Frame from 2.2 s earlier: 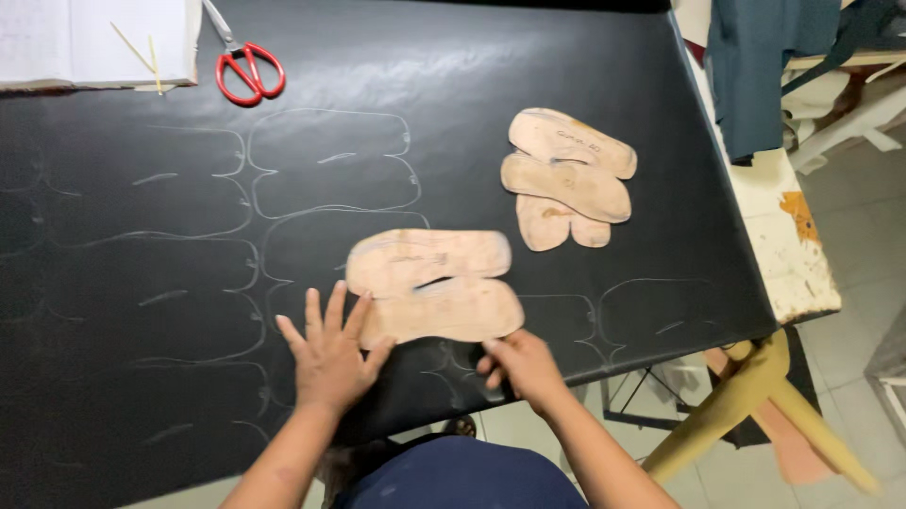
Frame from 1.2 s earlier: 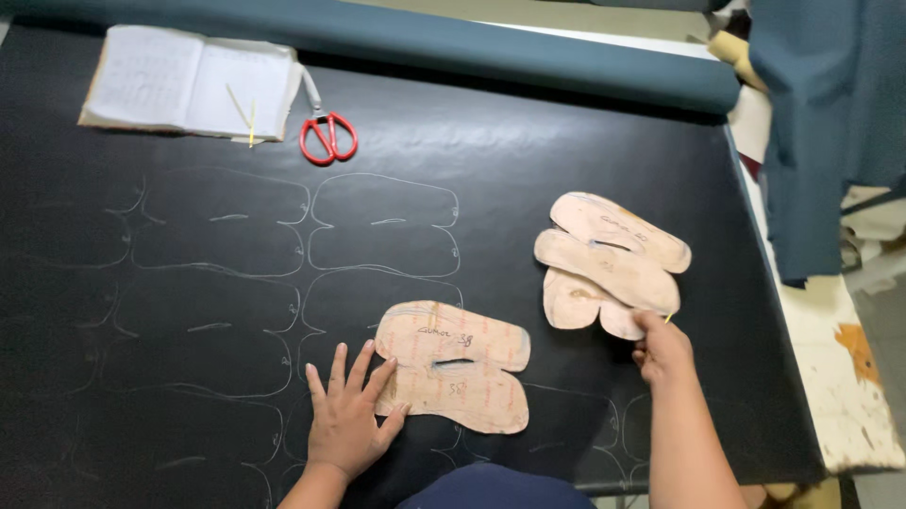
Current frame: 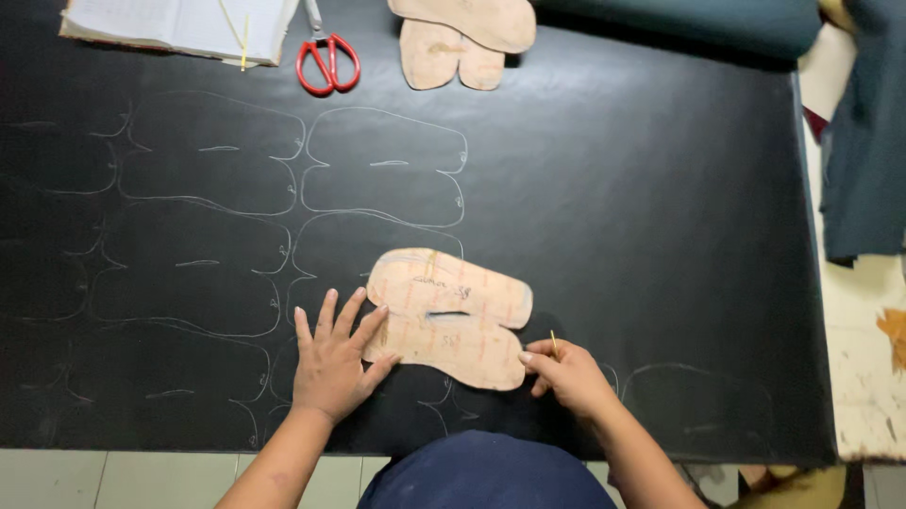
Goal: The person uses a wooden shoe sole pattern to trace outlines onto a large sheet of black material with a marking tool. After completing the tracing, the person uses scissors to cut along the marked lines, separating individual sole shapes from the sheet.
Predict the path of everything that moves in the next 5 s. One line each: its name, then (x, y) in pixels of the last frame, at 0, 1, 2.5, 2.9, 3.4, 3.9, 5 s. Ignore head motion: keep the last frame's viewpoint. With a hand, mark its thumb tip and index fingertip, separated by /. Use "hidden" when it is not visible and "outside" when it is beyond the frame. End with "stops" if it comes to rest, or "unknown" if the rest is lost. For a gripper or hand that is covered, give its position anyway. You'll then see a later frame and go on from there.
tan double sole pattern marked 38: (447, 317) (549, 299) (546, 288) (547, 281) (547, 273) (552, 262) (549, 269)
thin yellow marking pen: (553, 344) (642, 336) (635, 327) (631, 319) (620, 274) hidden hidden
left hand: (396, 359)/(383, 306) (476, 350)/(467, 316) (468, 337)/(464, 310) (470, 328)/(463, 306) (529, 339)/(526, 309) (548, 370)/(534, 345) (543, 363)/(540, 329)
right hand: (522, 354)/(521, 356) (613, 340)/(624, 331) (611, 334)/(622, 325) (612, 330)/(625, 323) (598, 282)/(605, 288) (482, 286)/(484, 286) (490, 268)/(491, 265)

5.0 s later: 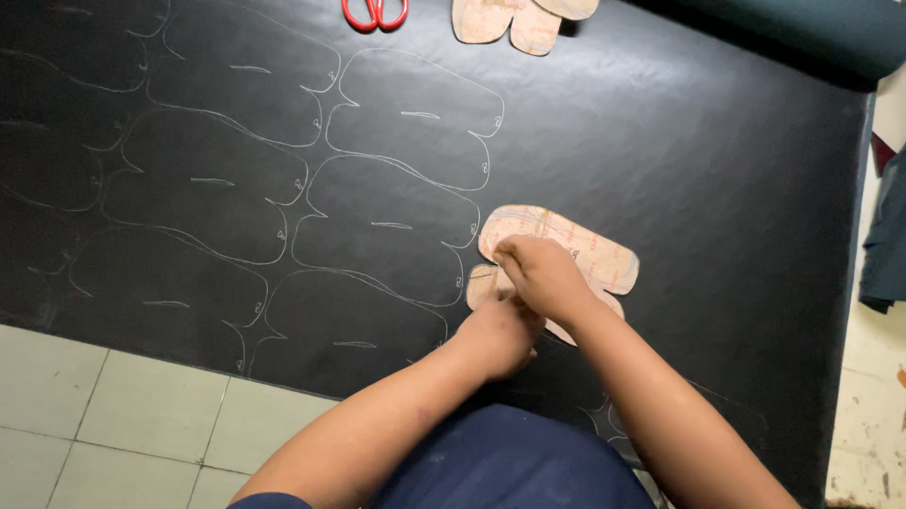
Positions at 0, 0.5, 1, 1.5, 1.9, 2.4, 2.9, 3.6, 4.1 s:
thin yellow marking pen: hidden hidden (645, 256) (608, 291) (625, 343) (562, 340) (554, 310) (544, 270) (581, 269)
left hand: (530, 356)/(533, 324) (526, 362)/(533, 322) (520, 358)/(541, 308) (514, 352)/(539, 311) (528, 336)/(529, 318) (543, 267)/(534, 292) (543, 260)/(536, 291) (509, 308)/(529, 300) (507, 308)/(528, 297)
right hand: (497, 257)/(499, 254) (512, 202)/(515, 199) (643, 251)/(644, 249) (604, 290)/(606, 285) (622, 346)/(623, 340) (559, 341)/(560, 335) (481, 322)/(467, 309) (558, 269)/(552, 266) (580, 264)/(582, 262)

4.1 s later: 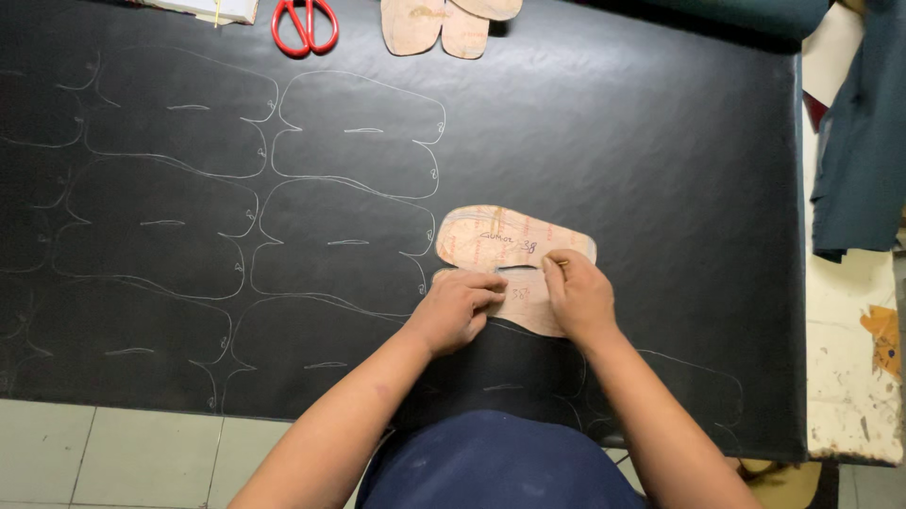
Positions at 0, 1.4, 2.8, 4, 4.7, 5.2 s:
tan double sole pattern marked 38: (514, 270) (528, 159) (525, 156) (529, 151) (528, 145) (529, 143)
thin yellow marking pen: (549, 264) hidden hidden hidden hidden (460, 99)
left hand: (483, 313)/(502, 300) (453, 200)/(446, 174) (453, 191)/(447, 174) (549, 231)/(541, 199) (546, 236)/(537, 186) (546, 233)/(542, 179)
right hand: (547, 260)/(549, 258) (585, 208)/(595, 201) (585, 219)/(597, 197) (474, 168)/(476, 170) (469, 128)/(472, 129) (459, 89)/(464, 90)

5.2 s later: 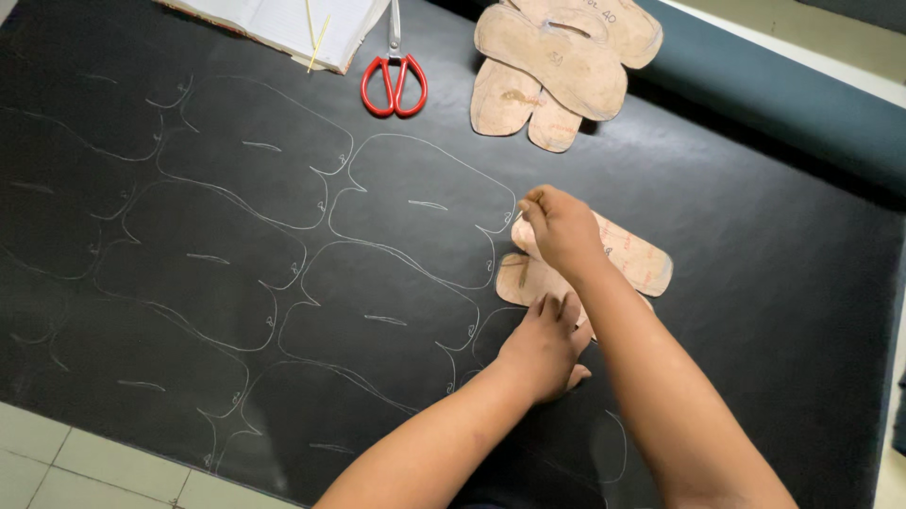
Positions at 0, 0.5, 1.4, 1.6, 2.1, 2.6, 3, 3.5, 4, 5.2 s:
tan double sole pattern marked 38: (585, 271) (582, 270) (581, 269) (581, 267) (582, 267) (586, 264) (588, 262) (591, 261) (583, 272) (726, 461)
thin yellow marking pen: (521, 212) (639, 224) (671, 316) (659, 354) (547, 301) (641, 295) (591, 261) (585, 261) hidden outside
left hand: (583, 375)/(592, 314) (584, 373)/(591, 316) (582, 356)/(582, 321) (594, 304)/(577, 305) (580, 244)/(574, 288) (570, 292)/(573, 293) (565, 309)/(574, 299) (568, 308)/(575, 299) (563, 315)/(571, 298) (626, 482)/(627, 436)
right hand: (523, 204)/(528, 202) (643, 217)/(645, 216) (679, 312)/(673, 311) (665, 351)/(663, 348) (557, 304)/(555, 298) (621, 289)/(613, 288) (605, 258)/(597, 257) (605, 262)/(598, 260) (618, 335)/(641, 339) outside

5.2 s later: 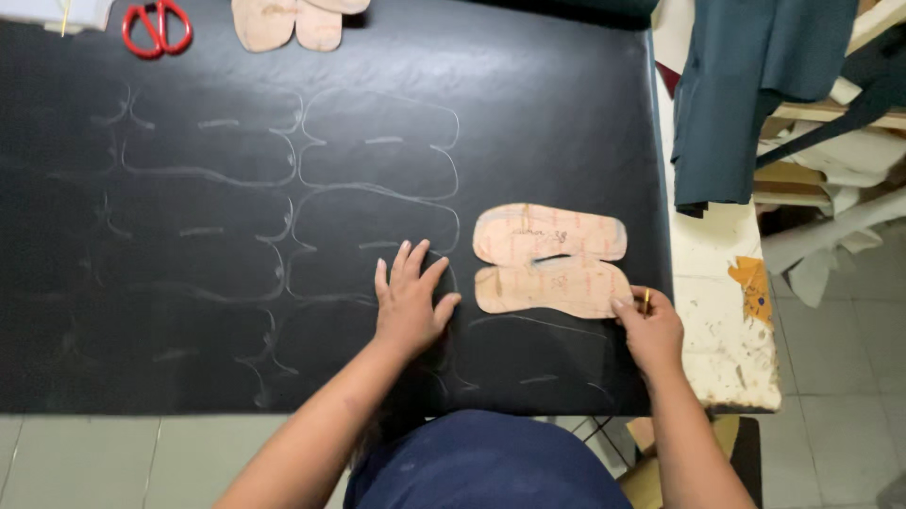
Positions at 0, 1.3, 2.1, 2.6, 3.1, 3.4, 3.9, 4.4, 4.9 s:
tan double sole pattern marked 38: (551, 262) (539, 268) (538, 268) (537, 268) (532, 271) (533, 274) (531, 273) (528, 278) (534, 280)
thin yellow marking pen: (646, 301) (625, 313) (620, 304) hidden hidden hidden hidden hidden (623, 265)
left hand: (453, 298)/(441, 258) (465, 315)/(457, 286) (507, 324)/(510, 310) (525, 352)/(519, 320) (521, 359)/(523, 316) (520, 363)/(522, 318) (515, 361)/(518, 314) (514, 361)/(520, 313) (517, 366)/(526, 314)
right hand: (615, 298)/(627, 289) (605, 330)/(616, 300) (605, 318)/(616, 297) (474, 285)/(471, 283) (461, 286)/(460, 284) (459, 279)/(460, 274) (460, 258)/(461, 256) (526, 209)/(529, 207) (620, 265)/(620, 262)

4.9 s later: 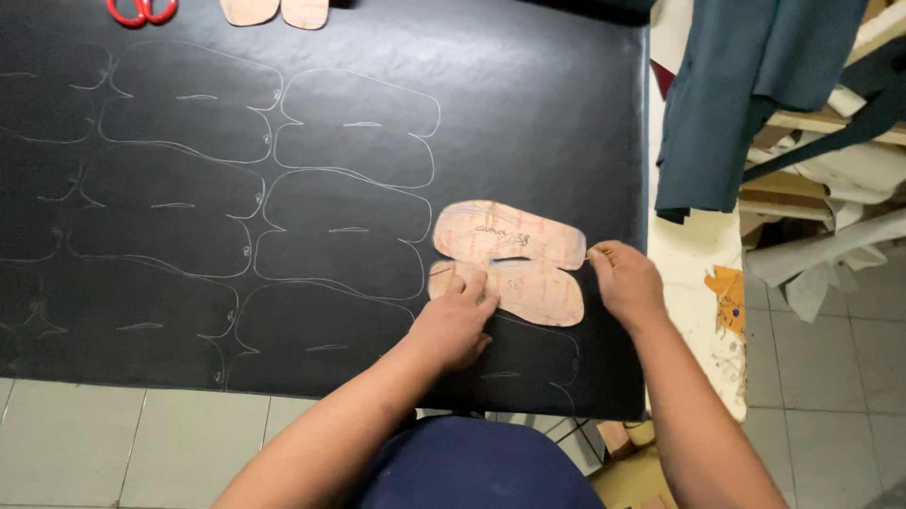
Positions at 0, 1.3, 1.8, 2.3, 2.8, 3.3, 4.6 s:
tan double sole pattern marked 38: (507, 262) (504, 261) (501, 259) (499, 256) (491, 249) (526, 190) (506, 143)
thin yellow marking pen: (597, 253) (445, 295) (513, 257) (540, 252) (592, 282) (614, 239) (591, 190)
left hand: (483, 344)/(496, 294) (491, 234)/(489, 270) (467, 295)/(479, 283) (456, 296)/(478, 278) (451, 301)/(471, 269) (450, 255)/(457, 229) (431, 181)/(428, 161)
right hand: (593, 252)/(595, 250) (451, 309)/(442, 301) (520, 261)/(518, 260) (533, 244)/(536, 243) (582, 275)/(586, 275) (586, 243)/(582, 244) (566, 193)/(580, 183)

